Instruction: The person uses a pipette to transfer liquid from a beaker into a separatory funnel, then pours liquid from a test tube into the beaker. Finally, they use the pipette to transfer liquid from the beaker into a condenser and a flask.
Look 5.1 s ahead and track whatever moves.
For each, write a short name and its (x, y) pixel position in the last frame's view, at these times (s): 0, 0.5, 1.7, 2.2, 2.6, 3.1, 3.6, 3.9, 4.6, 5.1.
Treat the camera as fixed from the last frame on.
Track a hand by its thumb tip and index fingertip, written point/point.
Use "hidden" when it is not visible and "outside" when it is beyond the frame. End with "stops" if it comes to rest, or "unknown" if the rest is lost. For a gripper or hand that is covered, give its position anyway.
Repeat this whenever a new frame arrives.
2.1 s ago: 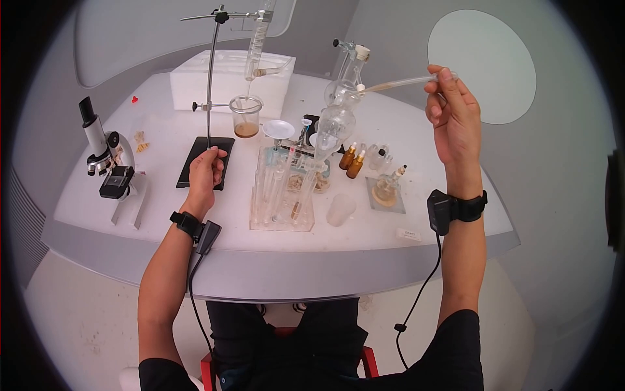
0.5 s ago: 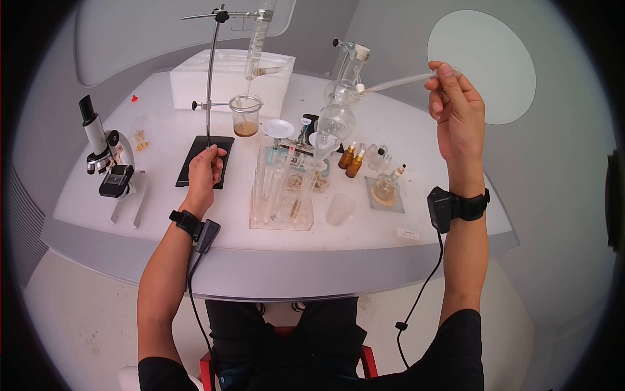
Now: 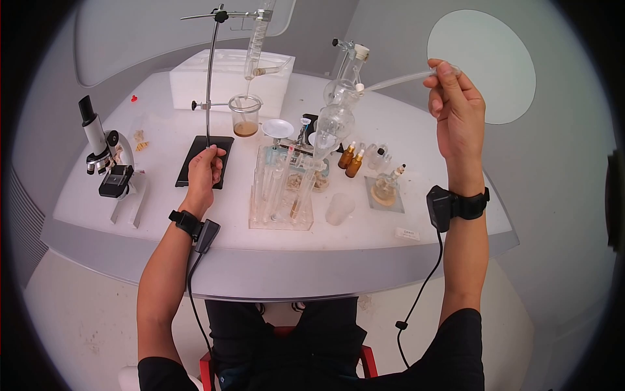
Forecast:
clear plastic pipette: (409, 78) (408, 78) (357, 186) (357, 185) (357, 185) (357, 185) (361, 183) (425, 135) (417, 69) (414, 68)
left hand: (214, 146)/(222, 154) (214, 146)/(223, 154) (218, 148)/(226, 156) (203, 159)/(212, 154) (205, 160)/(216, 156) (220, 151)/(225, 155) (220, 147)/(229, 155) (218, 147)/(227, 155) (201, 150)/(223, 150) (203, 152)/(222, 154)

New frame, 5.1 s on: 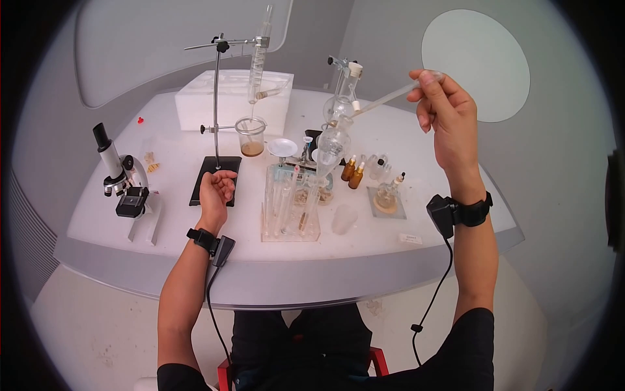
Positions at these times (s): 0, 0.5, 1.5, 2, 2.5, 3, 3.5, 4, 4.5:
clear plastic pipette: (397, 94) (394, 94) (391, 94) (416, 117) (363, 196) (361, 201) (363, 201) (361, 202) (365, 201)

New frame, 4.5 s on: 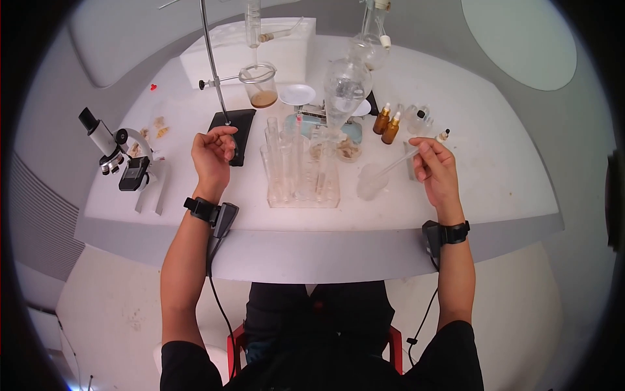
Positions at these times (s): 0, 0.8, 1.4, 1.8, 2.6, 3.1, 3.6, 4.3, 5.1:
clear plastic pipette: (398, 162) (402, 161) (322, 228) (214, 203) (217, 59) (241, 65) (244, 76) stops
left hand: (208, 134)/(232, 129) (200, 132)/(223, 125) (296, 248)/(301, 218) (204, 241)/(182, 222) (203, 54)/(200, 53) (237, 63)/(232, 60) (237, 74)/(241, 63) (238, 65)/(238, 66) (212, 78)/(212, 72)
right hand: (423, 143)/(411, 143) (425, 150)/(414, 143) (351, 265)/(334, 250) (232, 274)/(174, 246) (338, 294)/(330, 284) (388, 296)/(391, 292) (391, 297)/(396, 293) (396, 294)/(400, 289) (419, 180)/(425, 156)

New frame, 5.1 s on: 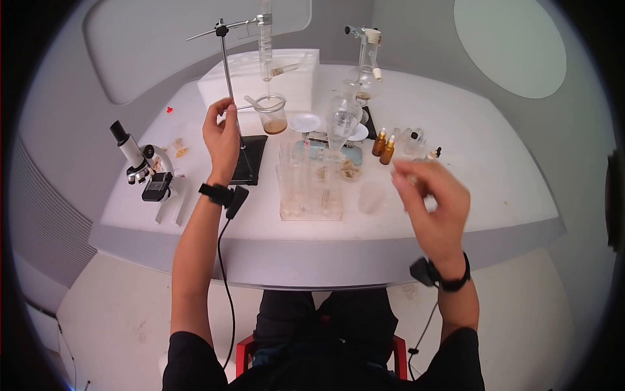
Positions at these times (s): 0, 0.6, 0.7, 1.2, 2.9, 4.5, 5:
glass separatory funnel: (343, 120) (338, 118) (338, 117) (355, 96) (364, 98) (334, 132) (338, 133)
left hand: (234, 107)/(234, 101) (240, 139)/(250, 145) stops
right hand: (397, 184)/(400, 166) (329, 136)/(340, 122) (328, 134)/(339, 118) (344, 114)/(351, 92) (354, 111)/(365, 85) (326, 153)/(333, 117) (330, 157)/(333, 116)

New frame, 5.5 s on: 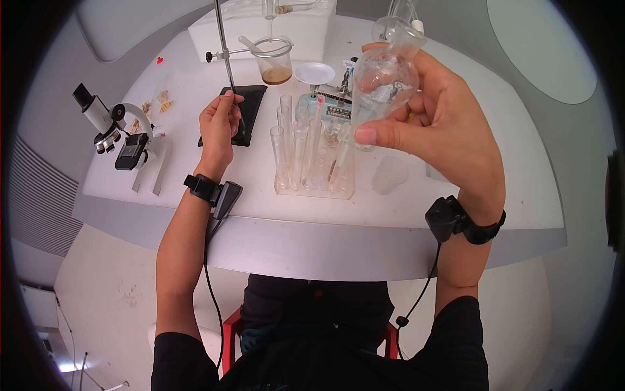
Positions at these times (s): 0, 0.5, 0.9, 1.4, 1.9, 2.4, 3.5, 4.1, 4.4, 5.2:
glass separatory funnel: (381, 92) (381, 90) (372, 90) (336, 95) stops
glass test tube: (336, 158) (336, 158) (336, 158) (346, 164) (342, 161) (352, 138) (441, 153) (423, 153) (420, 159) (419, 163)
right hand: (366, 135)/(372, 59) (374, 133)/(374, 63) (388, 124)/(379, 112) (351, 163)/(352, 146) (347, 167)/(347, 149) (360, 144)/(357, 134) (442, 155)/(439, 142) (438, 164)/(432, 152) (436, 169)/(430, 158) (438, 168)/(429, 159)

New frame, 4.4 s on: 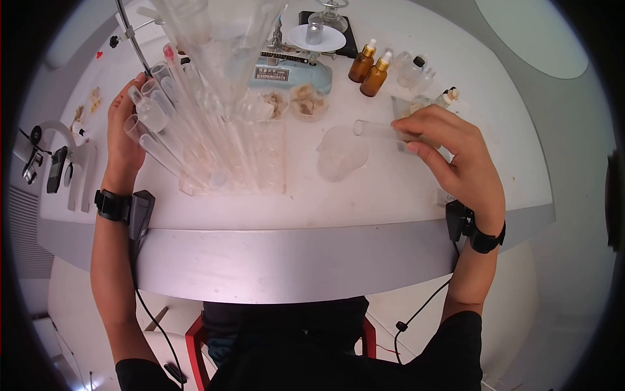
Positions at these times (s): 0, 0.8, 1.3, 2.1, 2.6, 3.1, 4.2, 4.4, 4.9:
glass test tube: (391, 132) (389, 137) (388, 136) (383, 135) (381, 134) (378, 133) (374, 126) (374, 123) (403, 90)
right hand: (416, 145)/(407, 129) (419, 144)/(406, 130) (420, 141)/(405, 128) (419, 140)/(404, 125) (418, 139)/(402, 124) (418, 138)/(401, 124) (423, 132)/(399, 110) (429, 131)/(401, 107) (444, 104)/(422, 79)

